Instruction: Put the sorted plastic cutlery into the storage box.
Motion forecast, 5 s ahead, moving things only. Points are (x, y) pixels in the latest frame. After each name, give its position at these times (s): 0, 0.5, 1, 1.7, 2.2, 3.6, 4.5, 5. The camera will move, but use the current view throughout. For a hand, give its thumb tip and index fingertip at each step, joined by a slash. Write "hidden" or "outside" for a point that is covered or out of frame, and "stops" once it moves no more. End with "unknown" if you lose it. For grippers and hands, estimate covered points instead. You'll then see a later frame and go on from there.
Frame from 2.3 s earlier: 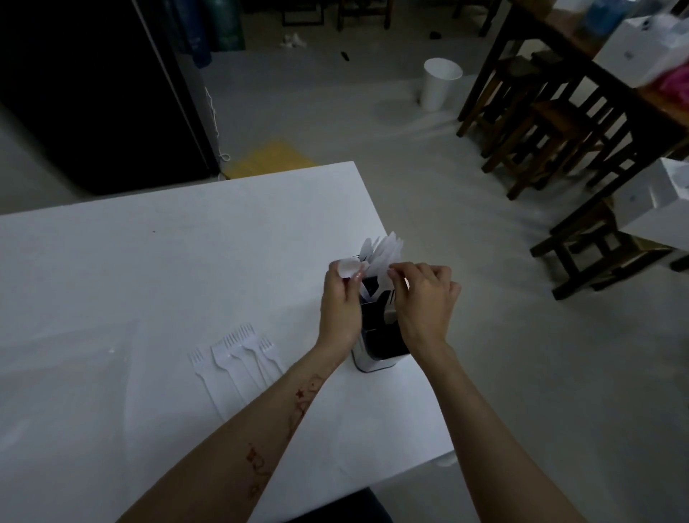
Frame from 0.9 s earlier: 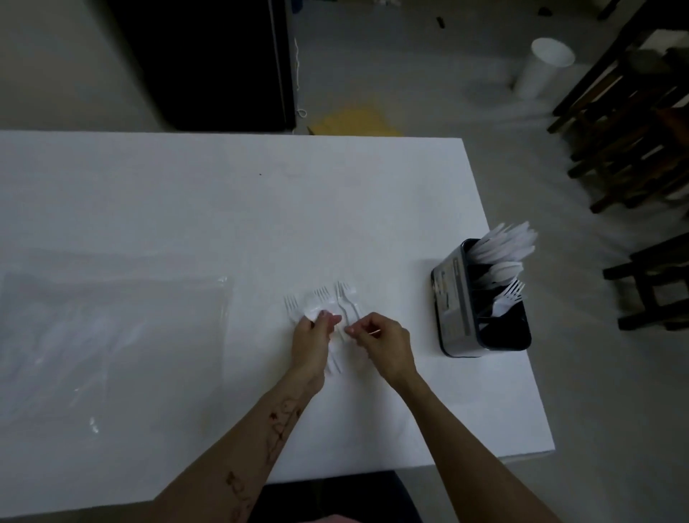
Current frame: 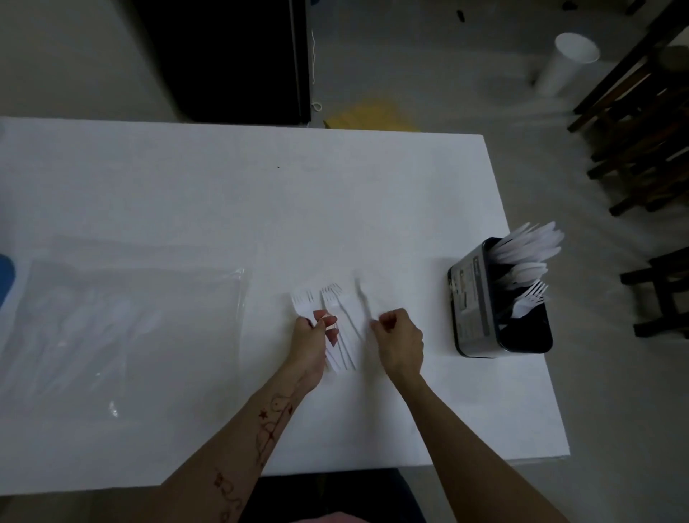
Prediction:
bunch of white plastic forks: (317, 321) (308, 324) (307, 322) (292, 326) (288, 329) (356, 291) (523, 295) (526, 304)
left hand: (322, 322)/(330, 317) (313, 322)/(319, 315) (322, 309)/(323, 309) (295, 314)/(306, 315) (292, 318)/(301, 322) (371, 285)/(374, 280) (512, 307)/(498, 274) (513, 321)/(504, 277)
right hand: (376, 320)/(382, 320) (365, 332)/(372, 329) (347, 327)/(351, 331) (338, 332)/(335, 336) (355, 328)/(356, 332) (444, 309)/(446, 303) (556, 300)/(537, 290) (565, 299)/(559, 282)

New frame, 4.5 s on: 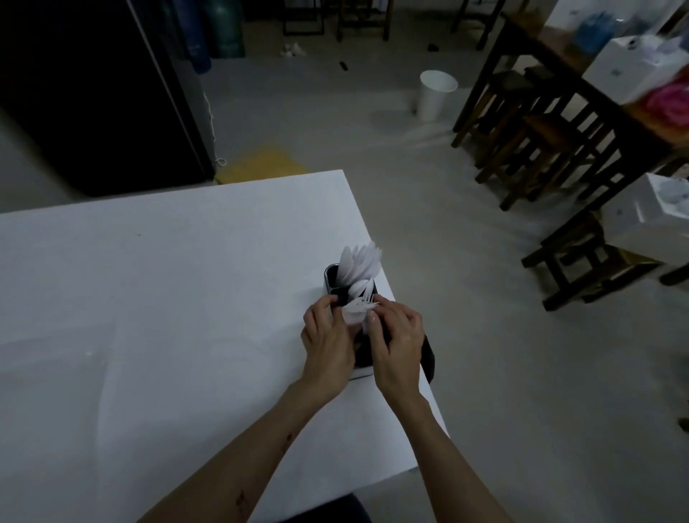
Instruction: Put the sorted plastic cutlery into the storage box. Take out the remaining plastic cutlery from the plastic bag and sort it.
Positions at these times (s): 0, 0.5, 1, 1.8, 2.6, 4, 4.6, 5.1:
clear plastic bag: (52, 426) (52, 426) (52, 426) (192, 387) (185, 352) (159, 408) (158, 403) (151, 401)
pile of mixed white plastic cutlery: outside outside outside outside (116, 404) (180, 371) (192, 374) (198, 381)
left hand: (351, 326)/(336, 298) (348, 340)/(335, 300) (86, 427)/(75, 399) (0, 451)/outside outside (224, 360)/(222, 370) (189, 359)/(204, 356) (164, 362)/(168, 359)
right hand: (374, 313)/(368, 305) (375, 310)/(378, 295) (144, 396)/(142, 379) (194, 366)/(191, 374) (226, 366)/(227, 365) (242, 370)/(239, 373) (244, 379)/(243, 380) (238, 385)/(238, 374)

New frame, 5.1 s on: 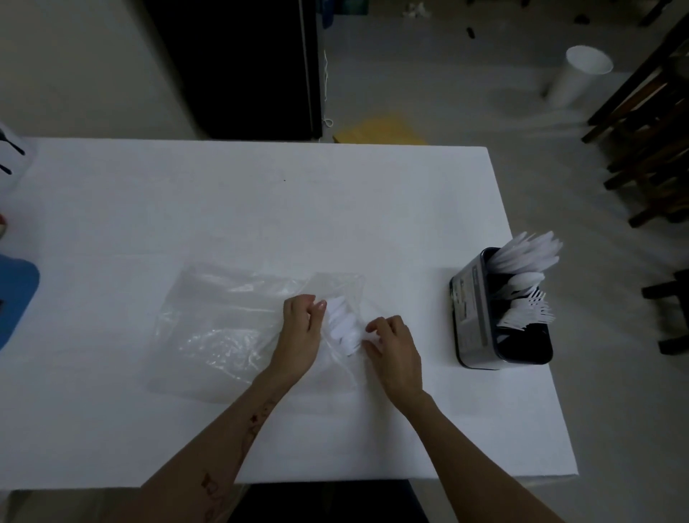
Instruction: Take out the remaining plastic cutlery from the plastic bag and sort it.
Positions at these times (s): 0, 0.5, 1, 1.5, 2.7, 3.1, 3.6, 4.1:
clear plastic bag: (256, 332) (258, 333) (258, 333) (219, 331) (233, 339) (234, 334) (225, 308) (202, 315)
pile of mixed white plastic cutlery: (340, 329) (335, 338) (330, 340) (332, 338) (280, 332) (279, 330) (318, 332) (367, 320)
left hand: (319, 303)/(317, 302) (320, 315)/(319, 326) (308, 328)/(316, 318) (254, 345)/(256, 326) (185, 305)/(127, 298) (151, 284)/(147, 291) (112, 249)/(102, 254) (312, 334)/(290, 322)
right hand: (367, 343)/(369, 332) (348, 360)/(339, 314) (353, 362)/(341, 341) (416, 342)/(391, 318) (319, 342)/(326, 349) (330, 335)/(326, 337) (331, 337)/(328, 335) (328, 354)/(308, 313)

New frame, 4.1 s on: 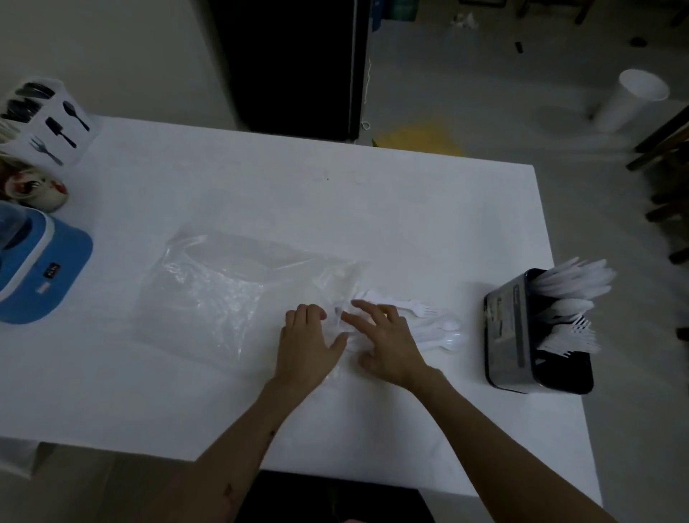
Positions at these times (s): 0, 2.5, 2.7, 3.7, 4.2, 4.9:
clear plastic bag: (250, 302) (234, 300) (210, 289) (187, 294) stops
pile of mixed white plastic cutlery: (398, 326) (415, 315) (415, 314) (407, 314) stops
left hand: (347, 334)/(324, 319) (286, 358)/(276, 336) (261, 336)/(250, 314) (351, 377)/(361, 361) (339, 368)/(349, 363) (344, 361)/(360, 353)
right hand: (358, 355)/(342, 312) (371, 345)/(358, 337) (384, 342)/(367, 335) (423, 316)/(417, 304) (396, 342)/(405, 319) (396, 352)/(403, 334)

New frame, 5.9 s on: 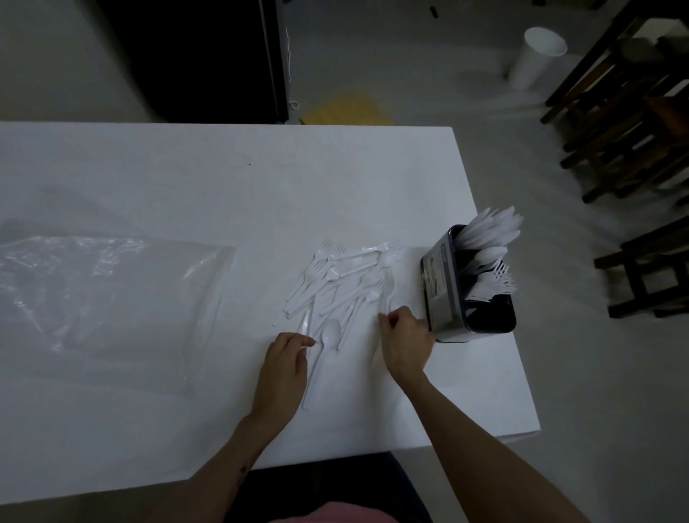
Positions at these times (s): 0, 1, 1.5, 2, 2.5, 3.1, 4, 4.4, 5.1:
bunch of white plastic knives: hidden (255, 330) (264, 332) (297, 340) (296, 332) (298, 325) (300, 325) (301, 323) (305, 322)
left hand: (300, 351)/(314, 345) (265, 346)/(259, 335) (270, 347)/(277, 342) (300, 368)/(303, 358) (295, 350)/(302, 357) (295, 348)/(307, 347) (297, 347)/(308, 347) (298, 343)/(308, 343) (306, 342)/(314, 338)
right hand: (384, 314)/(393, 321) (308, 338)/(325, 351) (315, 348)/(324, 353) (310, 337)/(319, 343) (343, 291)/(354, 304) (383, 312)/(392, 321) (373, 314)/(385, 322) (345, 370)/(342, 360) (371, 310)/(376, 315)

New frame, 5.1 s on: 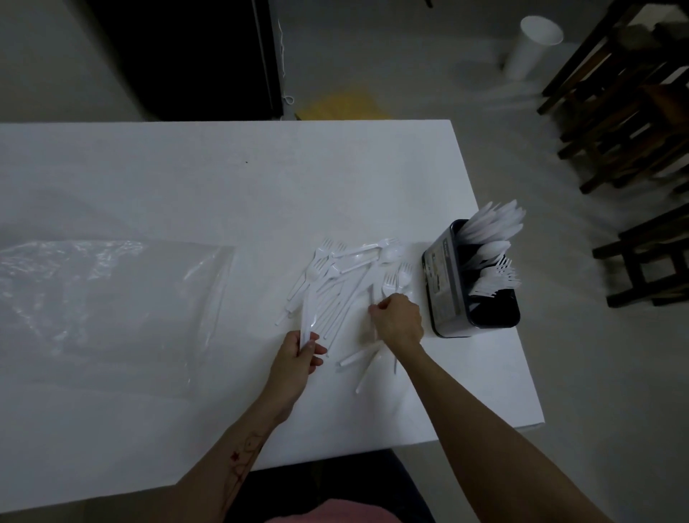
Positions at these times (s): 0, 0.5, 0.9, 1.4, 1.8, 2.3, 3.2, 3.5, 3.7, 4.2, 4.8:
bunch of white plastic knives: (308, 321) (321, 324) (302, 329) (313, 321) (299, 328) (302, 325) (287, 333) (283, 333) (286, 329) (282, 336) (277, 324)
left hand: (310, 341)/(317, 337) (339, 348)/(332, 334) (312, 352)/(316, 343) (318, 326)/(326, 329) (304, 345)/(307, 344) (312, 351)/(314, 340) (295, 359)/(296, 347) (294, 344)/(294, 344) (293, 342)/(297, 340) (294, 354)/(294, 347) (293, 341)/(293, 334)
right hand: (373, 307)/(379, 312) (334, 323)/(344, 330) (365, 277)/(372, 288) (354, 292)/(355, 302) (346, 311)/(358, 317) (350, 318)/(360, 328) (344, 298)/(358, 306) (343, 305)/(347, 323) (344, 311)/(348, 315) (315, 309)/(320, 322) (331, 324)/(331, 331)

